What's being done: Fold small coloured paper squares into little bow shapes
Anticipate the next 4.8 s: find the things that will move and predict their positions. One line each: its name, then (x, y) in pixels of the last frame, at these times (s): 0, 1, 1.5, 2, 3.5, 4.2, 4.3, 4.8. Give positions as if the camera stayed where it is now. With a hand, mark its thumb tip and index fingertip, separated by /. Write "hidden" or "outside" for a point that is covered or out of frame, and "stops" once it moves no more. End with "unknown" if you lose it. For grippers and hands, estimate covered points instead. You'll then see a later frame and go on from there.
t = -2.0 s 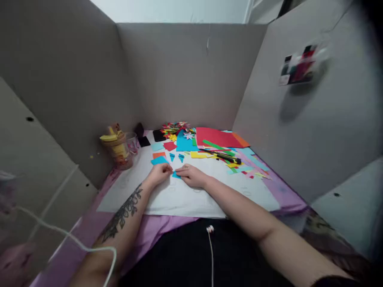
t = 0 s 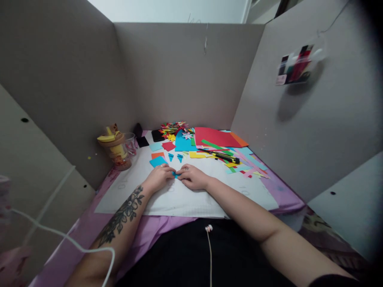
small blue paper square: (175, 175) (180, 175) (177, 162) (179, 163) (180, 165) stops
left hand: (170, 177)/(175, 181) (177, 174)/(180, 167) (177, 163)/(175, 164) (179, 166)/(176, 165) (180, 169)/(177, 167) stops
right hand: (183, 181)/(177, 181) (187, 176)/(183, 176) (188, 165)/(187, 162) (184, 165)/(183, 163) (183, 165)/(184, 167) stops

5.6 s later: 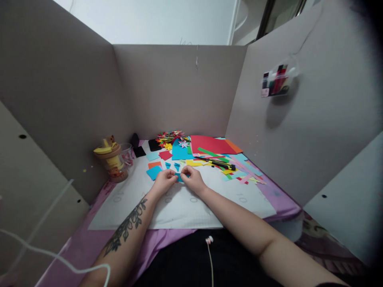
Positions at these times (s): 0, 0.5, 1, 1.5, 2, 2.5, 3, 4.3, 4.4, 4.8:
left hand: (178, 177)/(176, 177) (177, 178)/(176, 178) (177, 177)/(175, 174) (175, 178)/(176, 173) (178, 180)/(178, 171) (181, 181)/(179, 169) (175, 171)/(172, 166) (173, 173)/(172, 169) (173, 174)/(172, 169) (171, 173)/(170, 167)
right hand: (182, 175)/(182, 175) (182, 177)/(180, 174) (182, 176)/(182, 173) (182, 175)/(182, 174) (182, 176)/(182, 174) (181, 174)/(181, 172) (182, 175)/(183, 167) (182, 174)/(181, 175) (182, 174)/(182, 177) (186, 169)/(185, 170)

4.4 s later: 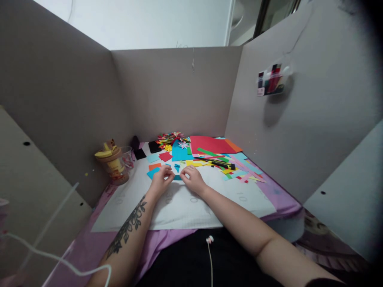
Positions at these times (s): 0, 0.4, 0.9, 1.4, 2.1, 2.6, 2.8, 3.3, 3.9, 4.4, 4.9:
small blue paper square: (177, 177) (179, 171) (177, 174) (176, 174) (177, 172) (177, 178) (179, 176) (184, 182) stops
left hand: (173, 175)/(172, 171) (171, 174)/(170, 168) (176, 178)/(174, 182) (175, 179)/(174, 182) (173, 176)/(173, 180) (173, 177)/(171, 168) (182, 188)/(186, 177) (188, 194)/(189, 194) (187, 193)/(189, 195) (189, 194)/(190, 189) (189, 194)/(190, 190)
right hand: (182, 175)/(181, 178) (186, 170)/(185, 171) (184, 176)/(182, 174) (181, 178)/(181, 176) (186, 176)/(181, 163) (184, 181)/(178, 183) (186, 183)/(183, 186) (191, 185)/(189, 185) (188, 180)/(188, 181) stops

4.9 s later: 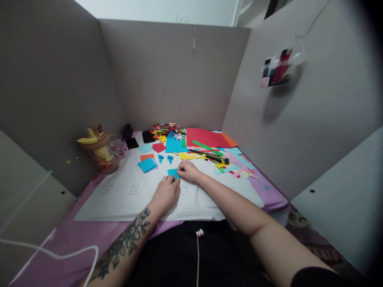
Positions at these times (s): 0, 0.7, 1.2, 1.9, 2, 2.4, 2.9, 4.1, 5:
left hand: (180, 187)/(180, 183) (179, 186)/(180, 184) (179, 186)/(180, 183) (172, 183)/(175, 176) (168, 183)/(173, 172) (169, 182)/(174, 180) (167, 181)/(170, 181) (170, 179)/(167, 182) (166, 179)/(165, 182)
right hand: (178, 172)/(179, 173) (178, 172)/(178, 173) (180, 172)/(181, 167) (184, 173)/(179, 177) (184, 174)/(179, 177) (179, 180)/(175, 183) (180, 182)/(174, 185) (180, 184)/(174, 189) (180, 184)/(173, 189)

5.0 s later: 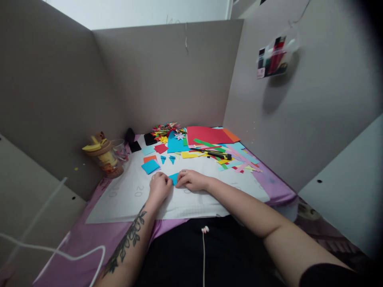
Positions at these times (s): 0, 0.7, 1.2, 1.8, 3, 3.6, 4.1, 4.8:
left hand: (169, 180)/(169, 183) (170, 180)/(170, 183) (167, 179)/(168, 176) (167, 179)/(168, 176) (170, 177)/(173, 173) (172, 179)/(176, 176) (176, 182)/(179, 183) (180, 185)/(178, 190)
right hand: (183, 184)/(176, 189) (181, 185)/(174, 187) (177, 186)/(173, 189) (184, 180)/(178, 185) (176, 182)/(174, 172) (179, 177)/(177, 178) (178, 178)/(177, 180) (181, 178)/(181, 180)

